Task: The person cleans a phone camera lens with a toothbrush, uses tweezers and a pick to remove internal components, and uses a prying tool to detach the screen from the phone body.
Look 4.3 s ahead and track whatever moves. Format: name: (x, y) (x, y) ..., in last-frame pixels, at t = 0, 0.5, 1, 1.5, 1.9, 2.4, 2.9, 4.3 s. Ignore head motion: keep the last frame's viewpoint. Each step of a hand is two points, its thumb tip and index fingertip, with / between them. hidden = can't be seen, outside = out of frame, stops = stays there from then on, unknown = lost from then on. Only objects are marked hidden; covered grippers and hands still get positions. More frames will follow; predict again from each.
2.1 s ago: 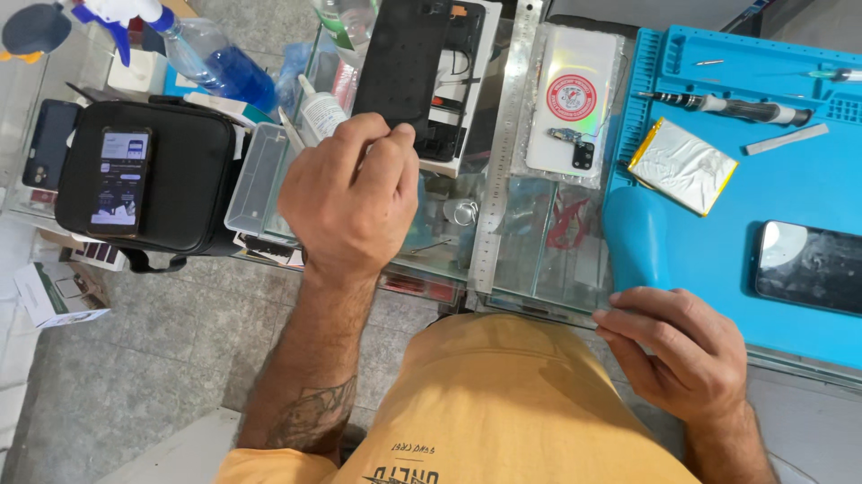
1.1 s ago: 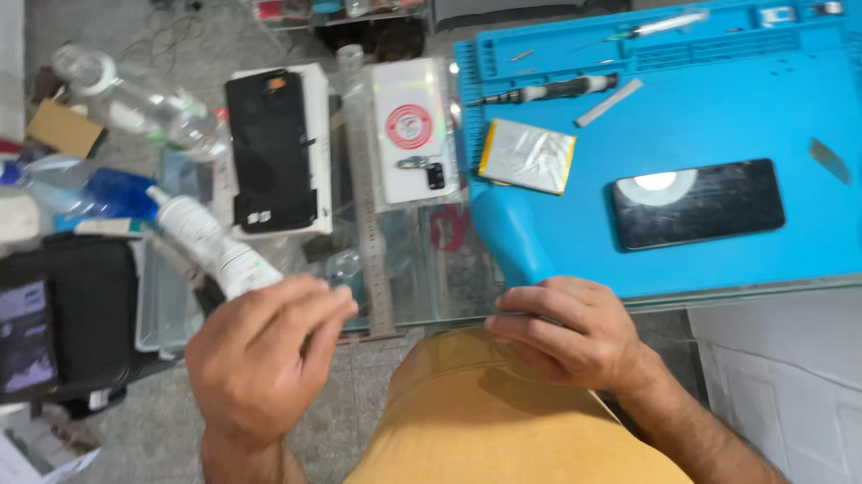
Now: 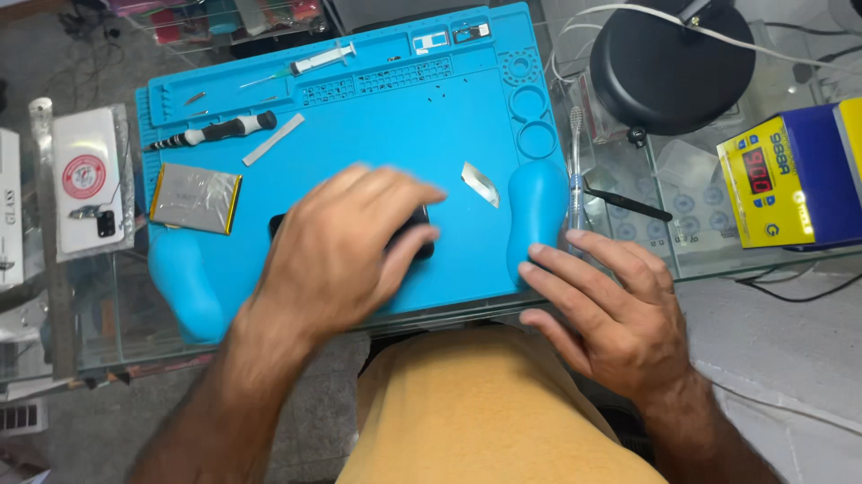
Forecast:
thin flat metal blade: (480, 184) (489, 194) (485, 197) (465, 259) (466, 350) (456, 353) (460, 354) hidden
small dark prying pick: hidden hidden hidden hidden hidden hidden (589, 282) (503, 264)
blue and clear toothbrush: (575, 181) (575, 181) (575, 181) (575, 181) (575, 181) (609, 163) (622, 154) (622, 154)
black tweezers: (629, 204) (629, 204) (629, 204) (629, 204) (629, 204) (644, 175) (662, 195) (662, 195)
left hand: (437, 237)/(441, 210) (459, 187)/(482, 178) (465, 197)/(482, 178) (459, 265)/(458, 261) (455, 366)/(459, 349) (447, 368)/(449, 357) (446, 365)/(446, 356) (479, 274)/(476, 287)
right hand: (525, 319)/(524, 278) (534, 301)/(528, 275) (537, 287)/(535, 263) (522, 370)/(503, 351) (555, 289)/(586, 261) (612, 234)/(606, 209) (569, 316)/(574, 310) (499, 287)/(516, 263)

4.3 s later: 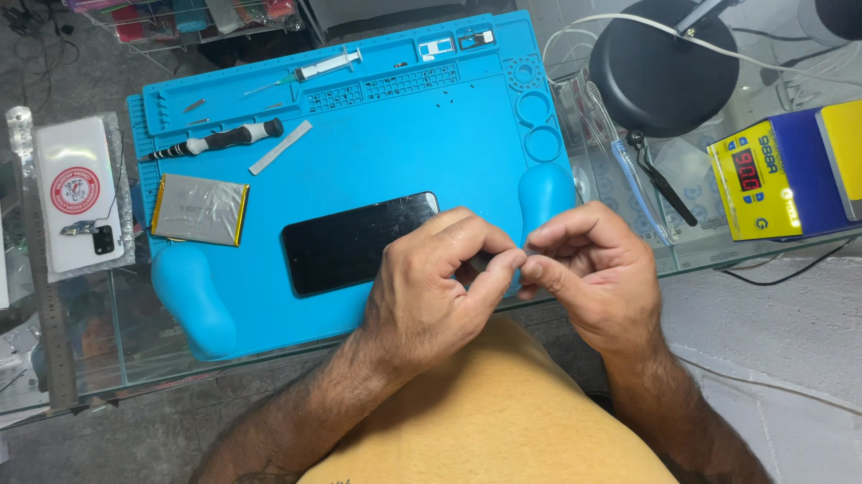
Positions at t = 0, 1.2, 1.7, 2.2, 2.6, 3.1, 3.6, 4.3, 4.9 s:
black smartphone with cracked screen: (353, 246) (353, 246) (342, 248) (341, 248) (331, 245) (323, 236) (433, 235) (186, 217) (335, 257)
small dark prying pick: (527, 253) (573, 229) (361, 199) (361, 205) (362, 201) (364, 190) (387, 174) (287, 70) (437, 133)
left hand: (516, 261)/(512, 274) (373, 311)/(325, 231) (333, 305)/(265, 209) (317, 292)/(264, 206) (279, 245)/(261, 203) (273, 271)/(243, 219) (318, 252)/(294, 214) (176, 306)/(21, 190) (335, 317)/(246, 213)
right hand: (524, 275)/(539, 252) (575, 232)/(585, 222) (364, 198)/(364, 199) (358, 203)/(361, 203) (355, 196)/(356, 203) (362, 186)/(367, 183) (390, 182)/(392, 164) (300, 69)/(304, 62) (438, 136)/(444, 124)

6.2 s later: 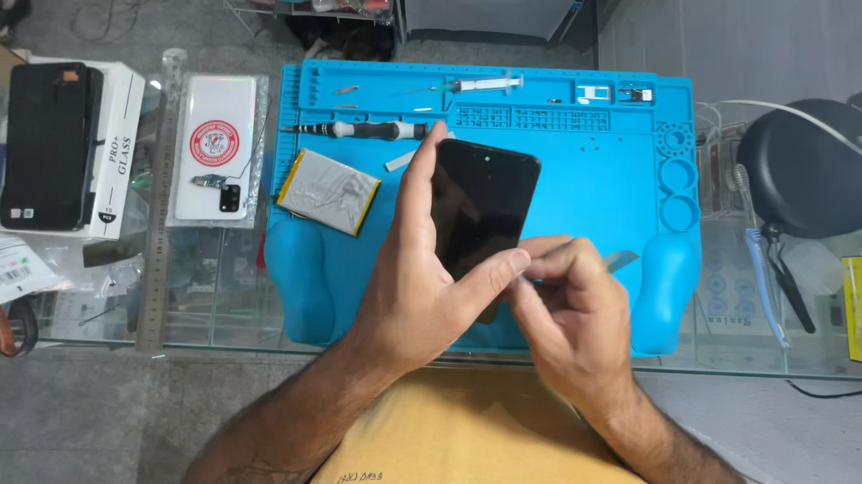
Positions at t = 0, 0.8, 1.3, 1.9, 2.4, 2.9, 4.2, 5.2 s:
black smartphone with cracked screen: (478, 222) (493, 270) (492, 265) (505, 255) (500, 246) (501, 250) (486, 261) (477, 248)
small dark prying pick: (528, 277) (643, 218) (599, 246) (549, 266) (549, 266) (537, 259) (539, 255) (542, 249)
left hand: (518, 260)/(444, 136) (515, 329)/(523, 233) (519, 323)/(503, 227) (506, 301)/(494, 220) (488, 261)/(494, 221) (491, 264)/(493, 224) (480, 301)/(466, 237) (460, 260)/(463, 237)
right hand: (518, 283)/(541, 290) (647, 232)/(651, 225) (593, 258)/(570, 264) (547, 277)/(554, 284) (546, 278)/(559, 295) (538, 269)/(546, 279) (540, 260)/(548, 272) (547, 254)/(553, 260)

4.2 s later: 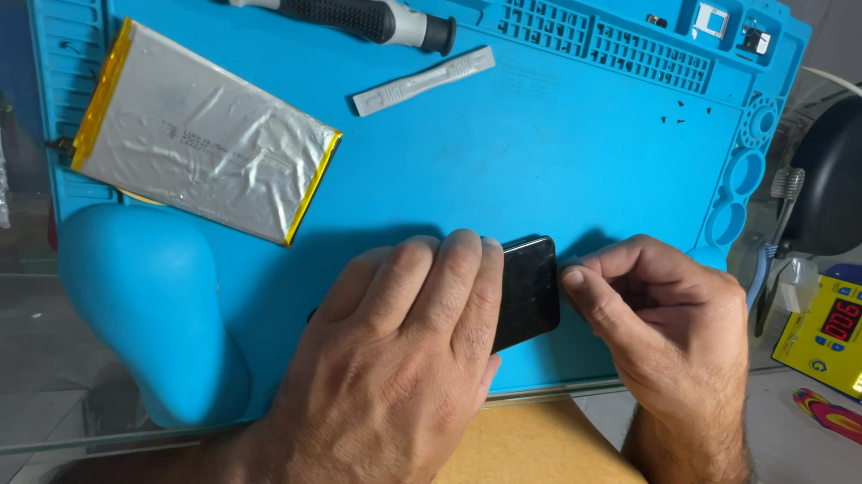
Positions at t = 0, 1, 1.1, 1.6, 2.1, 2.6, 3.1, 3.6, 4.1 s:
black smartphone with cracked screen: (519, 296) (518, 287) (518, 287) (516, 288) (516, 289) (518, 297) (451, 314) stops
small dark prying pick: (570, 266) (572, 255) (572, 253) (564, 238) (566, 244) (554, 237) (569, 236) (567, 266) (569, 280)
left hand: (496, 348)/(493, 255) (488, 305)/(489, 254) (484, 307)/(490, 253) (478, 310)/(490, 253) (481, 300)/(489, 255) (493, 352)/(490, 259) (425, 387)/(428, 270) (442, 378)/(433, 269) (445, 377)/(434, 268)
right hand: (572, 277)/(580, 295) (580, 267)/(584, 273) (578, 263)/(582, 275) (569, 246)/(577, 263) (574, 250)/(581, 235) (561, 232)/(565, 233) (583, 232)/(585, 223) (576, 267)/(581, 263) (576, 286)/(583, 278)

